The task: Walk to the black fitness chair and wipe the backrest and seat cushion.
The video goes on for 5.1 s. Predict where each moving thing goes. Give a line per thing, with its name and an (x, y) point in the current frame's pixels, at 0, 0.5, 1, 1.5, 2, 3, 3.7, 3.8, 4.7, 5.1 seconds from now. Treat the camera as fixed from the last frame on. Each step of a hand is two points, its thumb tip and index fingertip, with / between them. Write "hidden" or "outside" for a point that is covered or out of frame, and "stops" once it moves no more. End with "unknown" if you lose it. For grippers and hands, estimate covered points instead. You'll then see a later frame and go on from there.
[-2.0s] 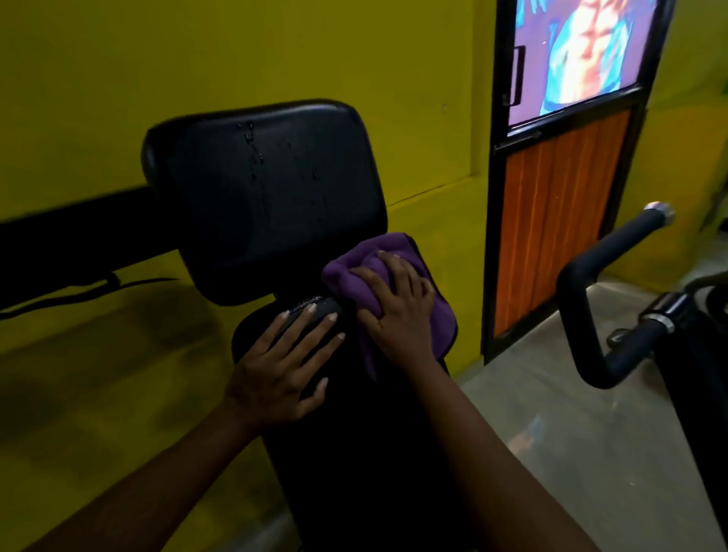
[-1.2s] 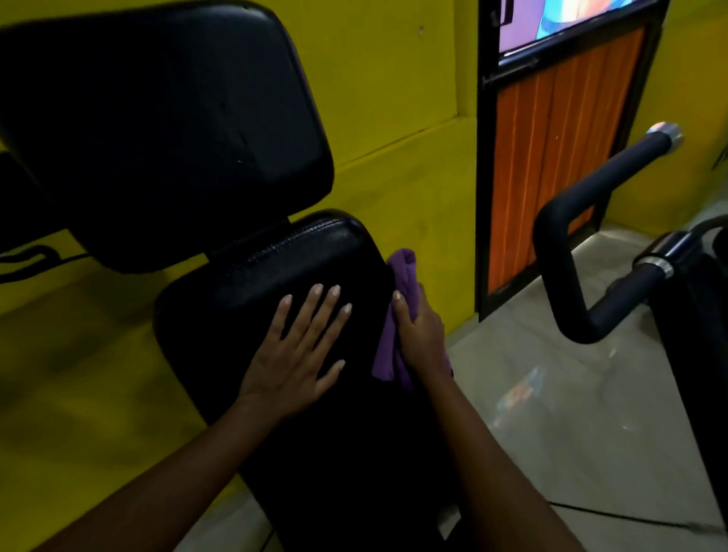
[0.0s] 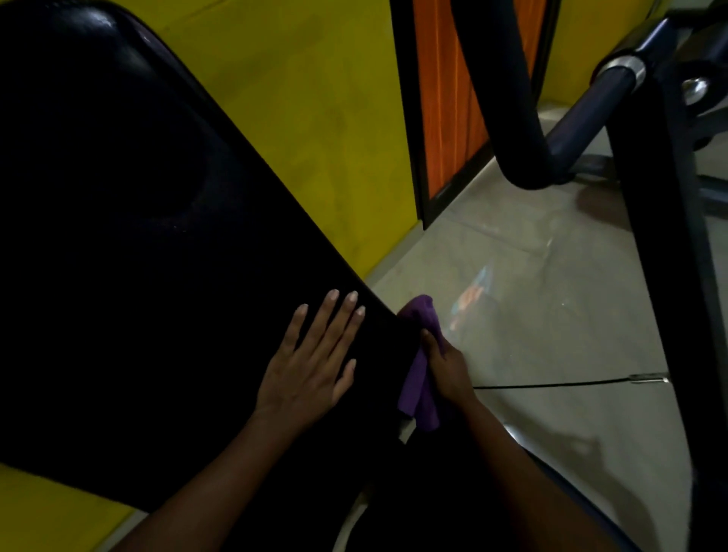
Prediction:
purple cleaning cloth: (420, 359) (421, 357) (402, 347) (348, 421) outside outside (110, 521) (146, 527) outside outside
left hand: (346, 353)/(350, 301) (354, 355)/(356, 303) (369, 368)/(356, 305) (252, 386)/(261, 353) outside outside/(20, 377) (59, 491)/(102, 448) (102, 488)/(145, 448) (211, 519)/(236, 494) (101, 546)/(174, 477)
right hand: (423, 332)/(415, 343) (422, 330)/(416, 351) (408, 310)/(400, 314) (332, 358)/(317, 353) outside outside (120, 387)/(98, 325) (118, 382)/(95, 323) (223, 477)/(208, 439) (222, 482)/(210, 434)

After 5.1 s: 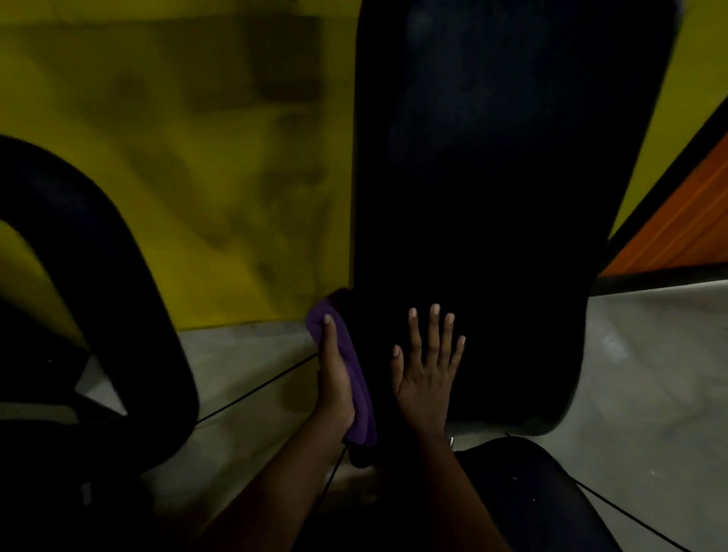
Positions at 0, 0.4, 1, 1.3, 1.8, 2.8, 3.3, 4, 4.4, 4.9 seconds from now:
purple cleaning cloth: (347, 370) (367, 391) (440, 147) (537, 111) (434, 270) (499, 395) (499, 382) (498, 322) outside outside
left hand: (331, 316)/(350, 317) (351, 314)/(410, 333) (363, 120)/(391, 157) (408, 120)/(368, 138) (408, 192)/(358, 183) (409, 357)/(364, 322) (378, 370)/(360, 341) (298, 208)/(307, 175) outside outside
right hand: (400, 343)/(421, 306) (355, 390)/(409, 313) (394, 148)/(446, 67) (506, 84)/(554, 23) (396, 259)/(449, 223) (489, 384)/(516, 393) unknown

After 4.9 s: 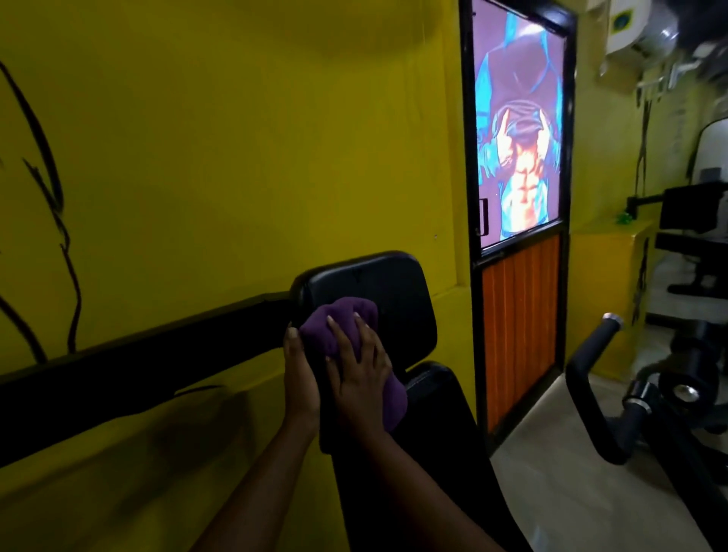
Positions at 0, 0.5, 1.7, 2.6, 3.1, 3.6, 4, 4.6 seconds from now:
purple cleaning cloth: (350, 347) (378, 318) (408, 271) (377, 378) (332, 316) (369, 321) (403, 339) (418, 434)
left hand: (301, 323)/(306, 323) (316, 333)/(290, 317) (324, 328)/(293, 315) (320, 333)/(293, 323) (264, 323)/(276, 318) (321, 322)/(299, 317) (327, 325)/(290, 320) (351, 446)/(324, 435)
right hand: (329, 352)/(337, 314) (350, 317)/(360, 282) (384, 251)/(392, 239) (354, 362)/(386, 339) (299, 335)/(301, 298) (349, 311)/(355, 280) (391, 320)/(409, 304) (421, 434)/(417, 396)

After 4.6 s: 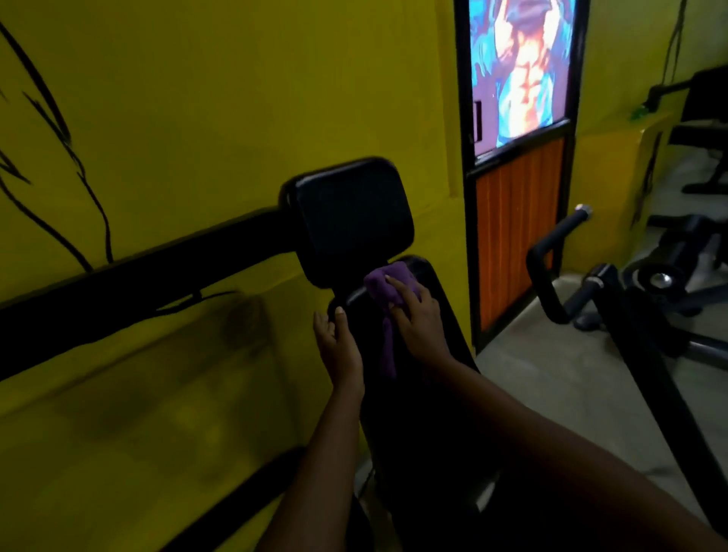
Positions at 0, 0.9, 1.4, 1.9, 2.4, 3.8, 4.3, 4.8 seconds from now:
purple cleaning cloth: (390, 302) outside outside outside (537, 504) (616, 529) (564, 494) (603, 516)
left hand: (337, 311)/(319, 308) outside outside outside outside outside/(558, 535) stops
right hand: (392, 301)/(389, 275) outside outside outside (511, 511)/(499, 488) (591, 528)/(571, 499) (558, 494)/(542, 466) (582, 506)/(567, 475)

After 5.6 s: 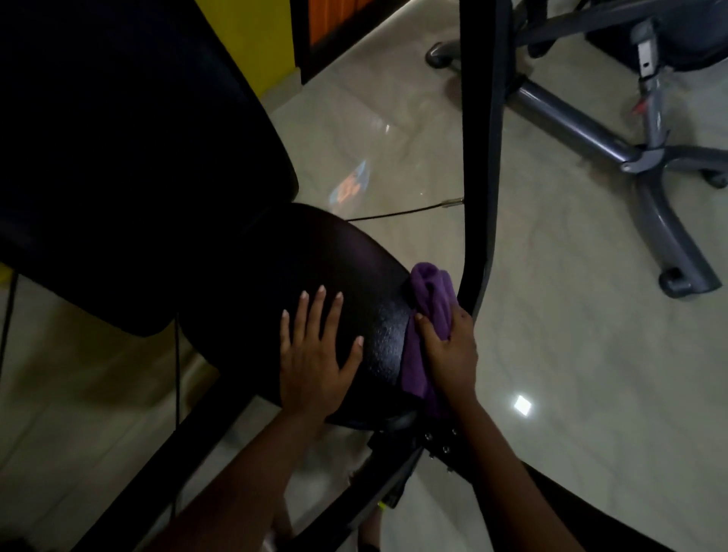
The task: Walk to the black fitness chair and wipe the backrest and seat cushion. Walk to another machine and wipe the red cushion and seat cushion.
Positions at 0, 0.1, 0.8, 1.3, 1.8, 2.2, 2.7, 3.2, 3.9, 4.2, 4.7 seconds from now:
purple cleaning cloth: (430, 330) (427, 343) (338, 364) (219, 325) (226, 298) (296, 247) (334, 321) (344, 487) hidden hidden hidden
left hand: (354, 335)/(333, 298) (354, 333)/(333, 297) (252, 406)/(258, 404) (224, 393)/(245, 384) (235, 376)/(253, 383) (235, 372)/(254, 379) (243, 369)/(259, 377) outside/(174, 507) unknown
right hand: (417, 314)/(432, 297) (411, 338)/(433, 311) (327, 432)/(274, 396) (196, 381)/(183, 353) (198, 332)/(175, 303) (263, 276)/(246, 242) (304, 352)/(283, 322) (324, 464)/(299, 397) unknown

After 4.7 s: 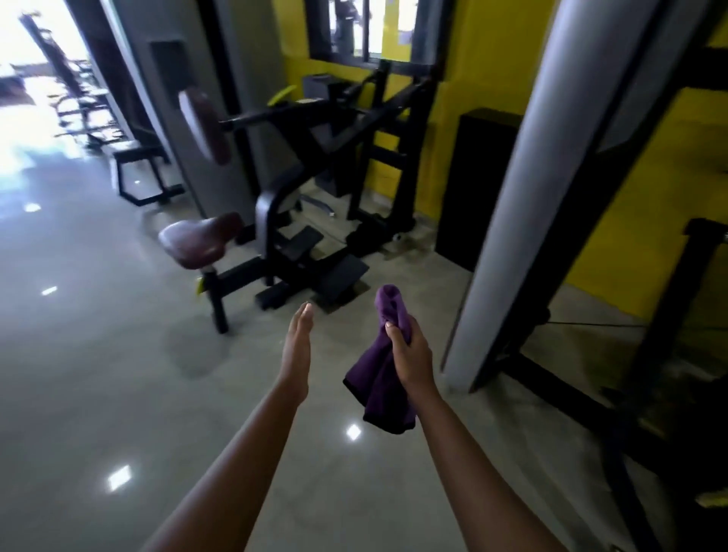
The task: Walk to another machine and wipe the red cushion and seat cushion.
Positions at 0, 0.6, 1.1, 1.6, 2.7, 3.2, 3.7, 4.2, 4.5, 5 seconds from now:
purple cleaning cloth: (383, 364) (127, 284) (124, 211) (143, 177) (185, 148) (182, 110) (187, 114) (209, 155) (190, 138) (185, 101)
left hand: (299, 309)/(300, 300) (24, 256)/(43, 252) (57, 183)/(69, 183) (95, 139)/(110, 143) (186, 101)/(200, 97) (175, 94)/(202, 103) (176, 96)/(205, 100) (182, 109)/(206, 99) (173, 97)/(206, 99) (172, 88)/(197, 97)
right hand: (381, 320)/(382, 309) (121, 250)/(138, 244) (124, 187)/(135, 185) (146, 160)/(161, 161) (178, 141)/(186, 151) (179, 98)/(182, 105) (178, 95)/(191, 109) (203, 139)/(220, 159) (184, 125)/(199, 141) (186, 89)/(197, 86)

